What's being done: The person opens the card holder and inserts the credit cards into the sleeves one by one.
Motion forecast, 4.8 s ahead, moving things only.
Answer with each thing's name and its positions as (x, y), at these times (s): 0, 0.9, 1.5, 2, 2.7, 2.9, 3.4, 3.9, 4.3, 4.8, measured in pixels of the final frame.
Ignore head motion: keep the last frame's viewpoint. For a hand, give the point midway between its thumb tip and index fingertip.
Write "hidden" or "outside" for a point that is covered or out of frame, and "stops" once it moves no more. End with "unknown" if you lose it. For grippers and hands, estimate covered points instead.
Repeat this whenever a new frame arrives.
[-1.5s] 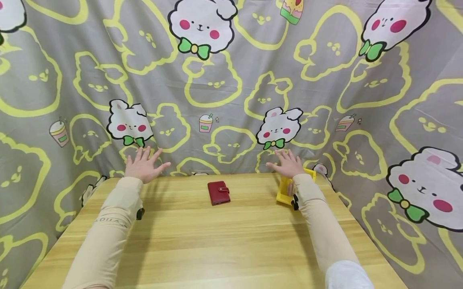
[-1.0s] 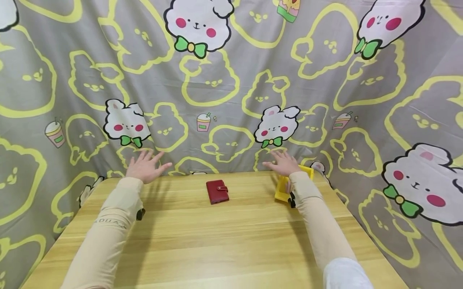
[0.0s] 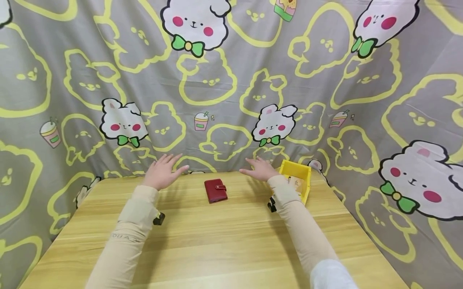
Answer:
red card holder: (216, 190) (216, 190) (217, 194) (218, 204) (219, 209) stops
left hand: (183, 161) (209, 195) (211, 201) (211, 213) (212, 218) stops
right hand: (243, 165) (223, 191) (224, 198) (225, 210) (222, 211) (220, 210) (221, 208) (227, 204) (241, 204) (246, 208)

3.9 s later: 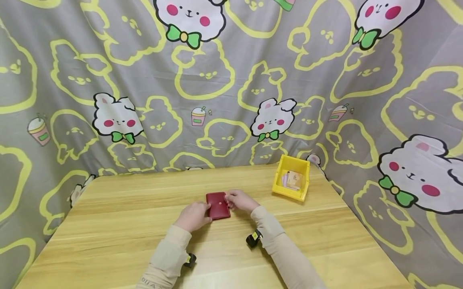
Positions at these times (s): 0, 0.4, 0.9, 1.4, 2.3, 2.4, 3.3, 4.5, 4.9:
red card holder: (218, 206) (218, 205) (218, 205) (218, 205) (214, 203) (212, 202) (208, 203) stops
left hand: (211, 213) (211, 214) (212, 214) (216, 217) (204, 205) (201, 207) (193, 213) stops
right hand: (226, 201) (241, 201) (245, 205) (245, 205) (246, 205) (246, 204) (246, 204) (280, 169) (289, 165)

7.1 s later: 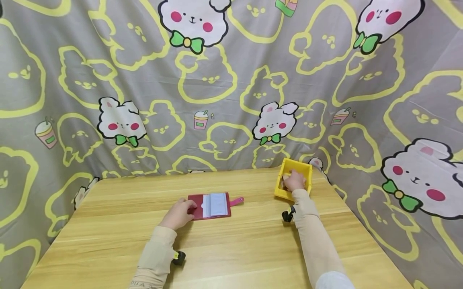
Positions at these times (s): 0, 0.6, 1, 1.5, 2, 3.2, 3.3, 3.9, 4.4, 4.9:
gold credit card: hidden (289, 171) (282, 165) (252, 176) (220, 196) (197, 197) (197, 197) (201, 202) stops
left hand: (194, 214) (194, 214) (193, 214) (193, 212) (200, 204) (190, 195) (191, 196) (195, 201) stops
right hand: (288, 177) (291, 171) (285, 167) (254, 178) (223, 197) (226, 190) (229, 190) (233, 197) stops

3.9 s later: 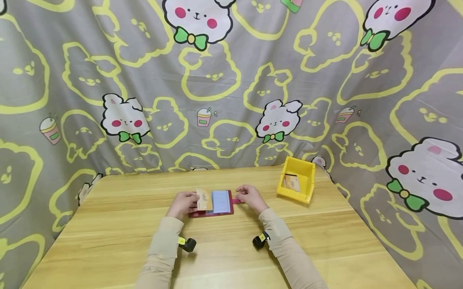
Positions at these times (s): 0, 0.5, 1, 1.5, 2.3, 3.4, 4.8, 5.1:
gold credit card: (204, 200) (205, 201) (206, 202) (209, 202) (213, 202) (222, 201) (203, 204) (203, 204)
left hand: (198, 198) (199, 199) (200, 201) (203, 204) (208, 205) (220, 213) (198, 217) (198, 217)

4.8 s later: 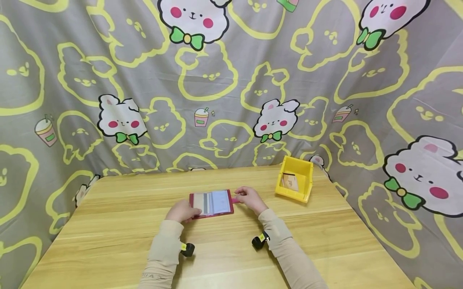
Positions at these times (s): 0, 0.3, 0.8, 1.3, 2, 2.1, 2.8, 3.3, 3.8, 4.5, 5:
right hand: (235, 197) (235, 197) (240, 190) (271, 162) (292, 172) (291, 175) (288, 185) (288, 185) (289, 182) (290, 180) (294, 180)

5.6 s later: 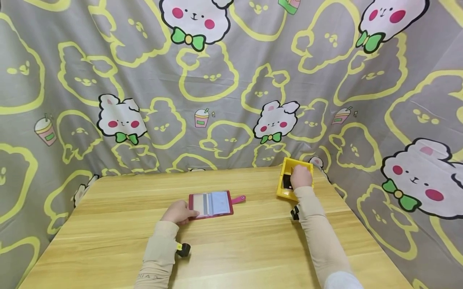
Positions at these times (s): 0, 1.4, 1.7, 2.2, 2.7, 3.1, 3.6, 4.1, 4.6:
gold credit card: hidden (258, 166) (241, 174) (224, 188) (217, 193) (214, 194) (212, 193) (214, 195) (215, 198)
left hand: (194, 217) (193, 217) (193, 216) (201, 198) (208, 197) (206, 197) (203, 193) (207, 196) (209, 196)
right hand: (298, 174) (266, 171) (250, 178) (233, 191) (225, 196) (223, 198) (222, 196) stops

